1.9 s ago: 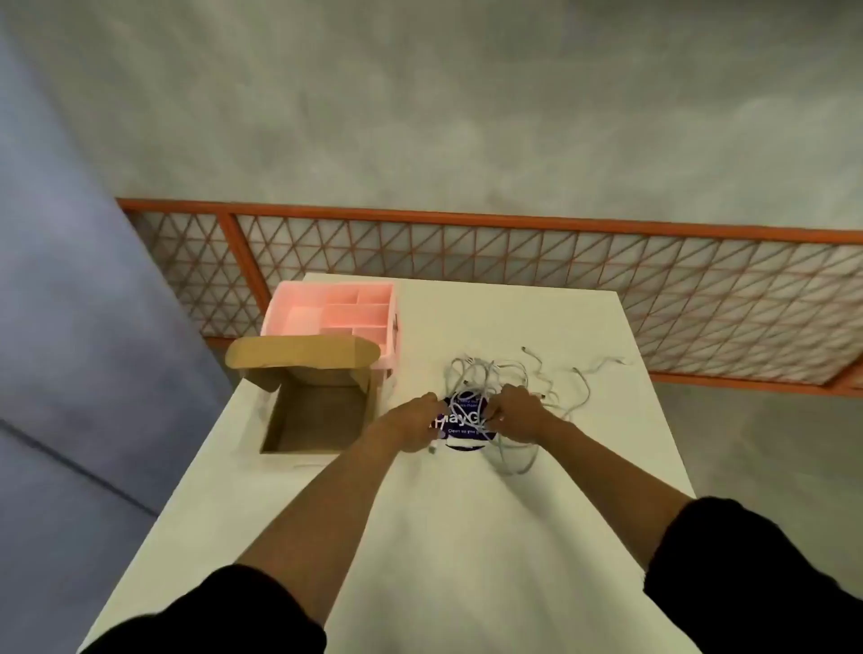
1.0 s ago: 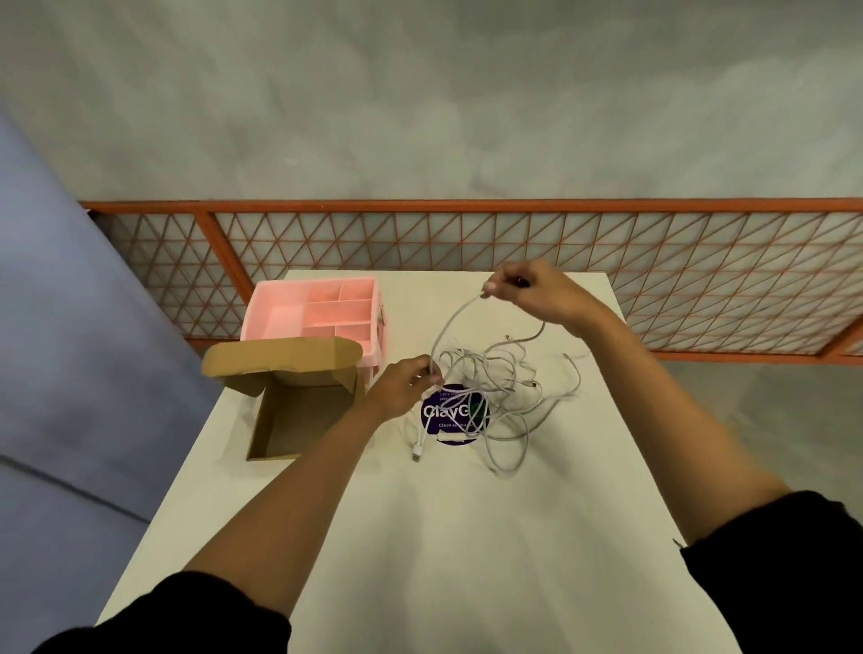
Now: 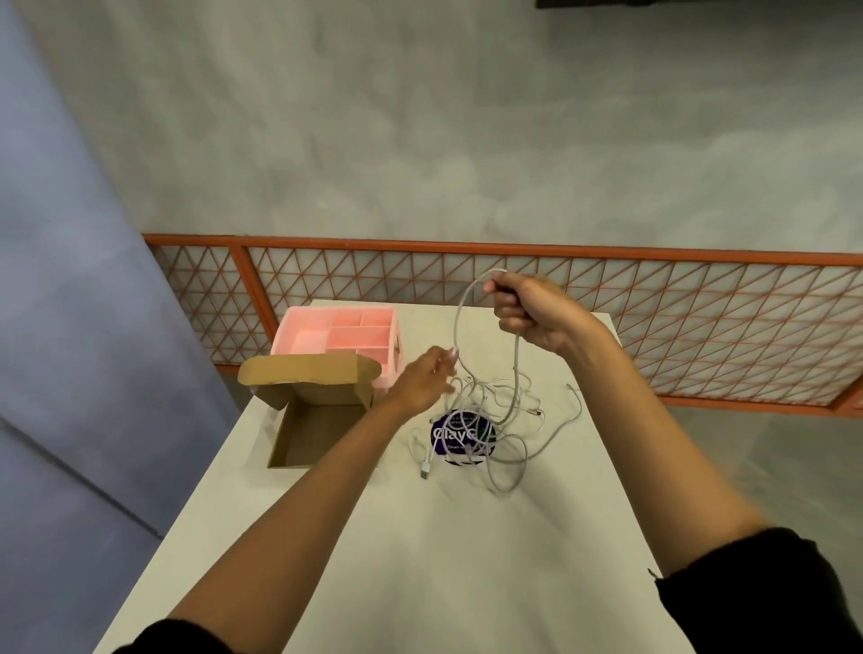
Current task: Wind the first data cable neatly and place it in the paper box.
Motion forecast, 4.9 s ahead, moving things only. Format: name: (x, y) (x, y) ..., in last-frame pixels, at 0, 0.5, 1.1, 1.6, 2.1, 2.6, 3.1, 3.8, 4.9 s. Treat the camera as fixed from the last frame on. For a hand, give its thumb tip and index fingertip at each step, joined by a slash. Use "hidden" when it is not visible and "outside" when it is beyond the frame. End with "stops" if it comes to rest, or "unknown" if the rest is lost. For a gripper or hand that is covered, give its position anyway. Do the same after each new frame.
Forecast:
white data cable: (488, 274) (517, 323) (444, 372) (435, 353) (385, 463) (374, 422) (372, 428) (363, 409) (372, 448)
left hand: (457, 351)/(459, 369) (434, 371)/(442, 392) (402, 357)/(412, 380) (380, 384)/(391, 408) (370, 387)/(392, 382) (359, 409)/(396, 436) (350, 421)/(353, 446) (324, 406)/(361, 399) (360, 416)/(387, 408)
right hand: (494, 277)/(487, 290) (519, 297)/(511, 307) (433, 354)/(430, 374) (454, 344)/(449, 365) (386, 462)/(396, 488) (374, 408)/(385, 417) (368, 406)/(380, 428) (390, 410)/(393, 441) (381, 429)/(394, 448)

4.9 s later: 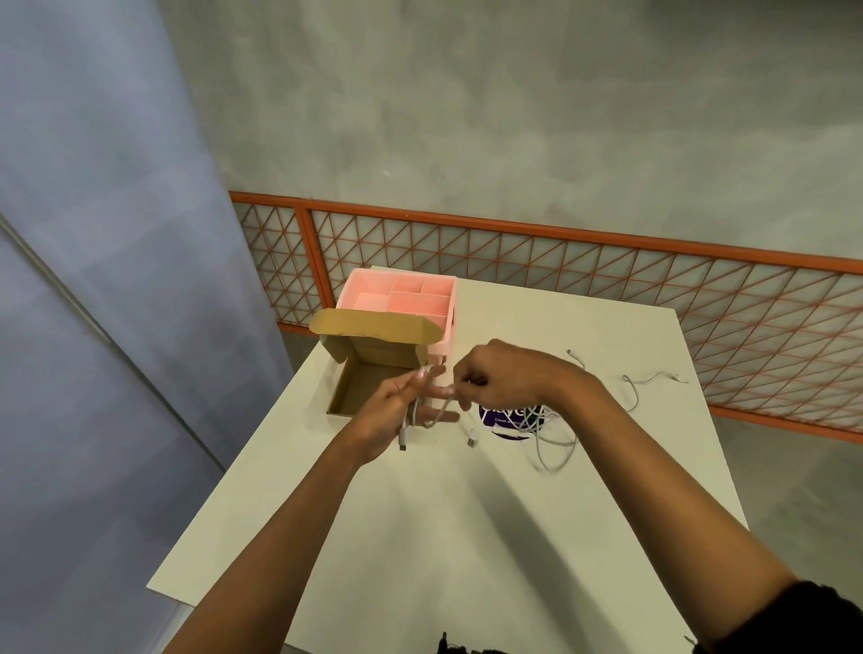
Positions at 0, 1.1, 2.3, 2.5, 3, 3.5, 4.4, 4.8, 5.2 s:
white data cable: (438, 402) (464, 392) (463, 393) (459, 393) (455, 390) (438, 387) (433, 416) (452, 405) (448, 408)
left hand: (428, 372)/(452, 368) (430, 362)/(433, 386) (448, 381)/(453, 400) (434, 377)/(467, 383) (427, 365)/(436, 382) (407, 351)/(439, 337) (444, 385)/(468, 410) (442, 383)/(470, 402) (431, 371)/(431, 399)
right hand: (452, 384)/(463, 403) (458, 378)/(456, 392) (477, 323)/(465, 342) (471, 340)/(464, 363) (452, 391)/(451, 401) (454, 418)/(455, 428) (434, 389)/(460, 413) (440, 355)/(442, 352) (435, 363)/(456, 397)

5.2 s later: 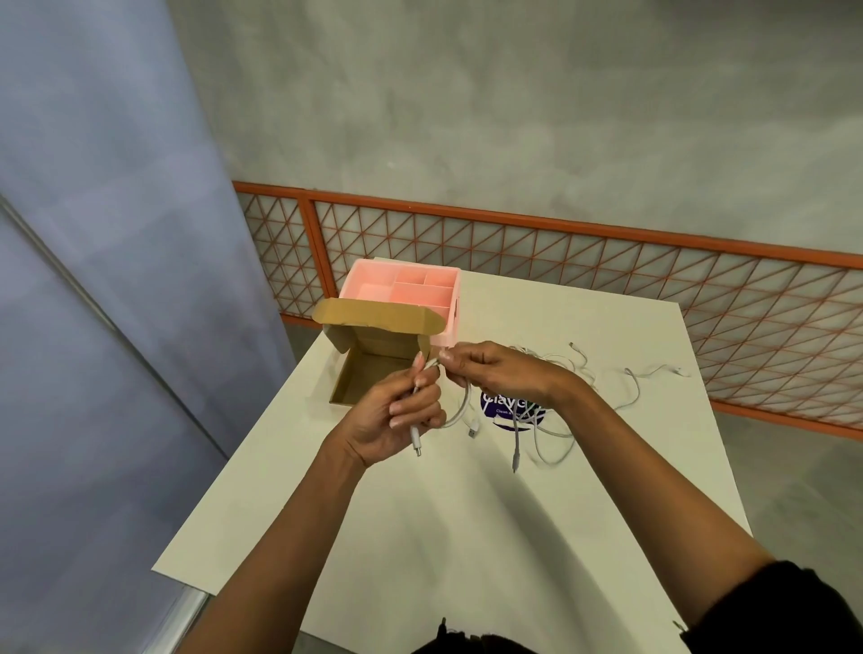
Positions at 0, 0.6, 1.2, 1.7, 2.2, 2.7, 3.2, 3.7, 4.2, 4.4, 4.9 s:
white data cable: (450, 396) (460, 389) (430, 376) (447, 385) (447, 383) (431, 383) (435, 387) (437, 394) (432, 406) stops
left hand: (434, 360)/(434, 387) (436, 345)/(443, 375) (398, 352)/(395, 380) (425, 364)/(417, 396) (422, 359)/(431, 384) (406, 360)/(415, 390) (413, 367)/(429, 383) (409, 379)/(414, 405) (406, 383)/(419, 402) (415, 371)/(425, 396) (413, 372)/(433, 396)
right hand: (438, 352)/(458, 385) (443, 336)/(468, 377) (497, 374)/(491, 379) (498, 314)/(487, 316) (447, 363)/(445, 372) (445, 397)/(444, 392) (446, 357)/(431, 363) (476, 300)/(463, 316) (448, 414)/(464, 392) (449, 405)/(458, 385) (436, 399)/(432, 398)

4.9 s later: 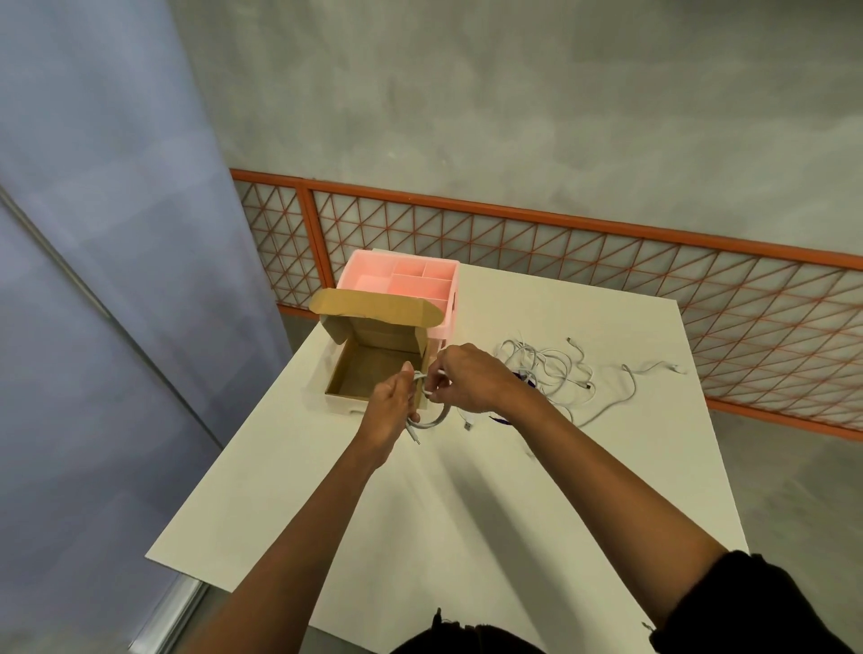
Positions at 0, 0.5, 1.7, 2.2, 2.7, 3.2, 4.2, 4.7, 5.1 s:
white data cable: (426, 399) (426, 383) (430, 373) (423, 383) (420, 375) (421, 373) (409, 369) (399, 372) (391, 373)
left hand: (410, 364)/(430, 389) (406, 358)/(422, 369) (420, 361)/(420, 358) (422, 368)/(421, 372) (412, 359)/(414, 359) (419, 357)/(419, 356) (403, 348)/(400, 348) (396, 352)/(392, 352) (381, 349)/(376, 349)
right hand: (432, 391)/(428, 390) (446, 356)/(442, 358) (462, 347)/(461, 347) (438, 379)/(430, 379) (428, 373)/(419, 375) (420, 390)/(418, 378) (436, 384)/(413, 380) (445, 379)/(417, 375) (467, 397)/(440, 400)

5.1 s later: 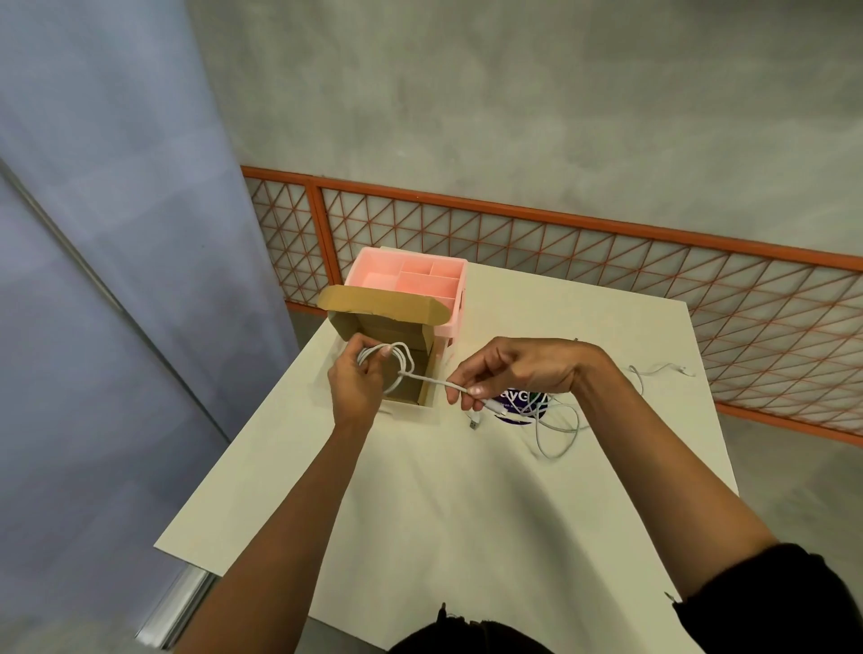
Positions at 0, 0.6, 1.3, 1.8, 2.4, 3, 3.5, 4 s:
white data cable: (398, 369) (415, 368) (423, 371) (423, 374) (431, 378) (422, 379) (413, 370) (410, 365)
left hand: (388, 346)/(383, 346) (408, 346)/(398, 348) (423, 357)/(415, 361) (429, 368)/(418, 366) (415, 346)/(430, 358) (435, 368)/(437, 353) (420, 358)/(416, 345) (421, 352)/(414, 336)
right hand: (473, 394)/(447, 397) (443, 389)/(475, 420) (435, 380)/(439, 391) (440, 382)/(418, 385) (509, 323)/(487, 318) (520, 326)/(504, 313) (520, 324)/(500, 320) (495, 362)/(492, 366)

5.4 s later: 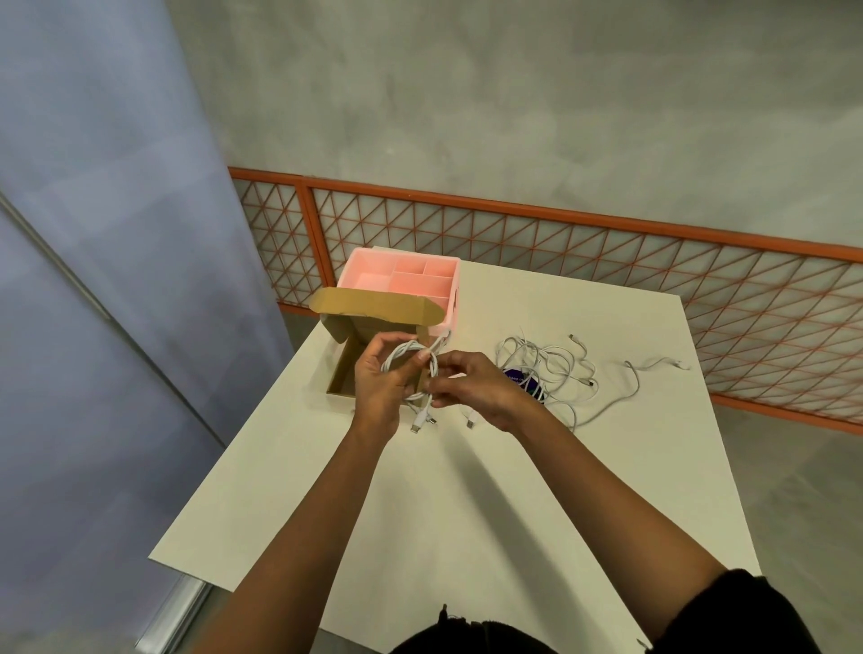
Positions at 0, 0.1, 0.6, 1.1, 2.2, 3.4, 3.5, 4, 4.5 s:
white data cable: (415, 369) (414, 371) (404, 384) (410, 379) (431, 384) (428, 378) (427, 375) (425, 376) (414, 367)
left hand: (428, 354)/(414, 337) (424, 353)/(410, 334) (411, 369)/(408, 360) (410, 362)/(403, 356) (436, 358)/(438, 356) (440, 356)/(431, 347) (438, 355)/(427, 347) (415, 357)/(434, 339) (422, 344)/(433, 340)
right hand: (423, 389)/(420, 370) (429, 392)/(431, 378) (430, 406)/(424, 405) (475, 382)/(474, 373) (493, 320)/(492, 329) (437, 381)/(433, 367) (440, 381)/(434, 372) (444, 359)/(439, 370) (471, 334)/(458, 344)

